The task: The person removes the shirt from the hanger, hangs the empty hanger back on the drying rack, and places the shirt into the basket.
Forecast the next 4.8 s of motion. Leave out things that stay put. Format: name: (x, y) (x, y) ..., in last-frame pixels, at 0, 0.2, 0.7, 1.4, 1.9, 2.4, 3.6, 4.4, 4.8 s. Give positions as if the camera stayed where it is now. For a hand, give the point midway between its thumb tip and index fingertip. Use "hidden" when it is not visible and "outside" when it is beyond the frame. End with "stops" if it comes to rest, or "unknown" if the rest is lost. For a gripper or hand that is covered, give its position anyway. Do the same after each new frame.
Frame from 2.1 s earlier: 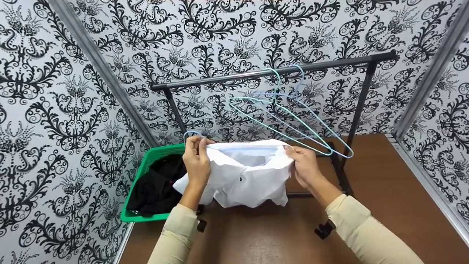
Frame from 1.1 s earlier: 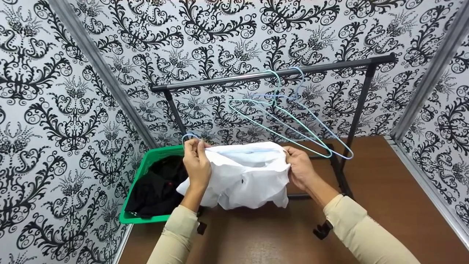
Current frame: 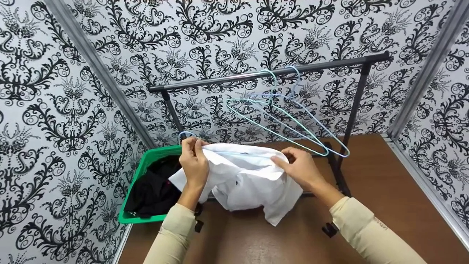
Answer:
left hand: (200, 142) (201, 141) (199, 141) (197, 141) (200, 142) (201, 142) (231, 140) (241, 144) (241, 146)
right hand: (276, 160) (276, 164) (278, 159) (278, 154) (276, 157) (268, 158) (256, 159) (262, 158) (266, 159)

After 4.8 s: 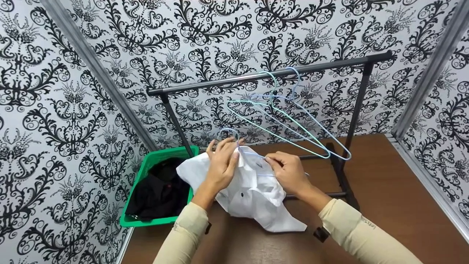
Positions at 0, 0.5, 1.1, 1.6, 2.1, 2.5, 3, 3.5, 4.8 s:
light blue wire hanger: (242, 161) (243, 160) (245, 160) (247, 161) (250, 160) (257, 159) (266, 157) (273, 156) (240, 119)
left hand: (242, 149) (241, 151) (240, 152) (234, 153) (232, 153) (230, 154) (225, 155) (211, 159) (201, 165)
right hand: (266, 162) (267, 161) (269, 161) (271, 161) (274, 160) (281, 159) (292, 156) (299, 154) (262, 126)

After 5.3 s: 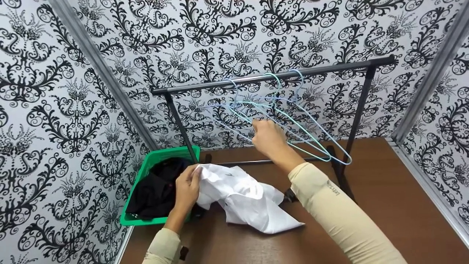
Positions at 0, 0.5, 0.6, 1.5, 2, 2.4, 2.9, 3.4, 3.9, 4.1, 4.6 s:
white shirt: (242, 197) (244, 199) (244, 199) (249, 199) (247, 199) (245, 199) (244, 200) (242, 199) (232, 183) (224, 176) (197, 166)
light blue wire hanger: (240, 122) (242, 123) (242, 122) (239, 120) (238, 120) (238, 121) (237, 121) (239, 125) (244, 131) stops
left hand: (203, 169) (210, 173) (215, 174) (249, 199) (247, 198) (245, 199) (244, 199) (239, 200) (221, 185) (213, 177) (186, 171)
right hand: (262, 137) (264, 137) (264, 137) (255, 132) (253, 133) (250, 130) (250, 133) (258, 140) (274, 149) (279, 156) (289, 166)

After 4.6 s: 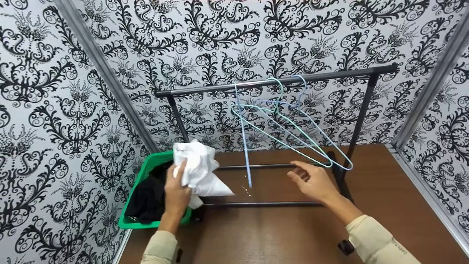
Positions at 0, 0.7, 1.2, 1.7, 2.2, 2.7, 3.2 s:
white shirt: (198, 170) (165, 176) (169, 185) (169, 187) (169, 189) (169, 188) hidden
left hand: (186, 174) (158, 181) (179, 189) (181, 196) stops
right hand: (290, 172) (302, 178) (303, 179) (305, 177) (316, 180) (339, 161) unknown

